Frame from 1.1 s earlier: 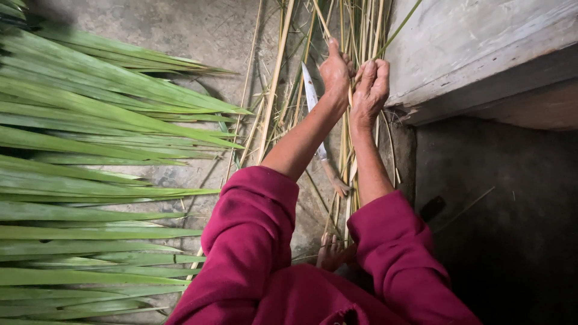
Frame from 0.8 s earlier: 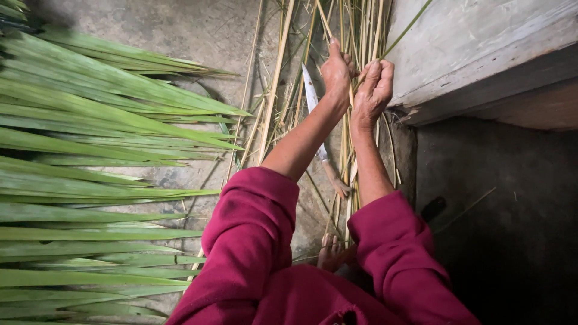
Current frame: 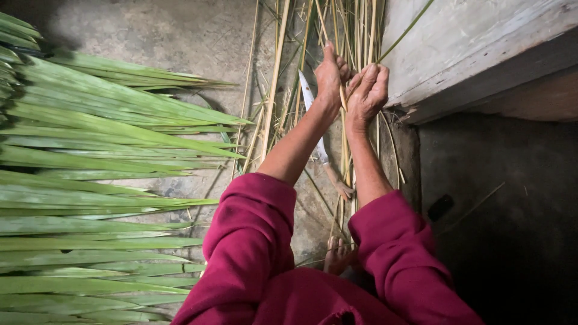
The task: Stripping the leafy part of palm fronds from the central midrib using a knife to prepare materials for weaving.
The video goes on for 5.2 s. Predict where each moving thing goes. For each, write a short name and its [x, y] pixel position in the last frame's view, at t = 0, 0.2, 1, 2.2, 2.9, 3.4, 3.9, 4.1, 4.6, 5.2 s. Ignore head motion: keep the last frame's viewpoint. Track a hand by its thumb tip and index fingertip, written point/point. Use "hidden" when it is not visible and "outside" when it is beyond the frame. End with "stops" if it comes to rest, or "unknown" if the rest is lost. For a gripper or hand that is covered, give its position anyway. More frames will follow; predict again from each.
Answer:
long knife with wooden handle: [320, 144] [320, 144] [320, 144] [320, 144] [320, 144] [320, 144] [320, 144] [320, 144] [329, 128] [327, 127]
tan palm midrib strip: [325, 34] [329, 35] [329, 36] [342, 42] [315, 65] [307, 77] [305, 86] stops
left hand: [326, 44]/[335, 66] [328, 44]/[335, 67] [327, 49]/[336, 67] [329, 52]/[331, 73] [315, 92]/[312, 102] [302, 100]/[302, 102] [301, 97]/[298, 100] [296, 97]/[292, 102] [280, 124]/[276, 120] [292, 111]/[289, 112]
right hand: [372, 67]/[362, 75] [373, 67]/[363, 75] [367, 70]/[358, 74] [352, 70]/[345, 78] [364, 98]/[354, 104] [372, 129]/[377, 116] [368, 133]/[364, 127] [367, 133]/[361, 122] [331, 150]/[327, 143] [327, 149]/[328, 153]

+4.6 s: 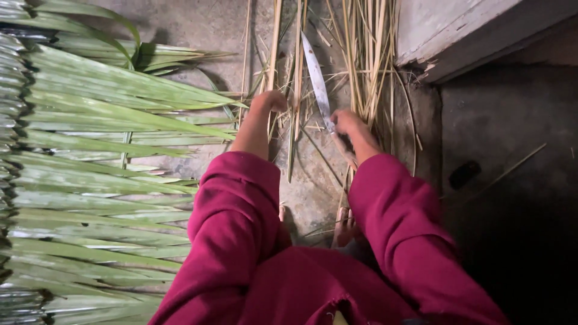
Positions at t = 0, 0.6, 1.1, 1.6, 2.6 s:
long knife with wooden handle: [324, 107] [326, 105] [340, 73] [338, 25] [383, 35]
thin curved palm strip: hidden hidden [301, 24] outside outside
left hand: [282, 109]/[279, 106] [291, 94]/[289, 95] [295, 50]/[301, 47] [320, 36]/[326, 35] [330, 43]/[335, 37]
right hand: [337, 129]/[333, 123] [335, 129]/[337, 133] [340, 87]/[337, 105] [326, 48]/[335, 28] [340, 48]/[350, 44]

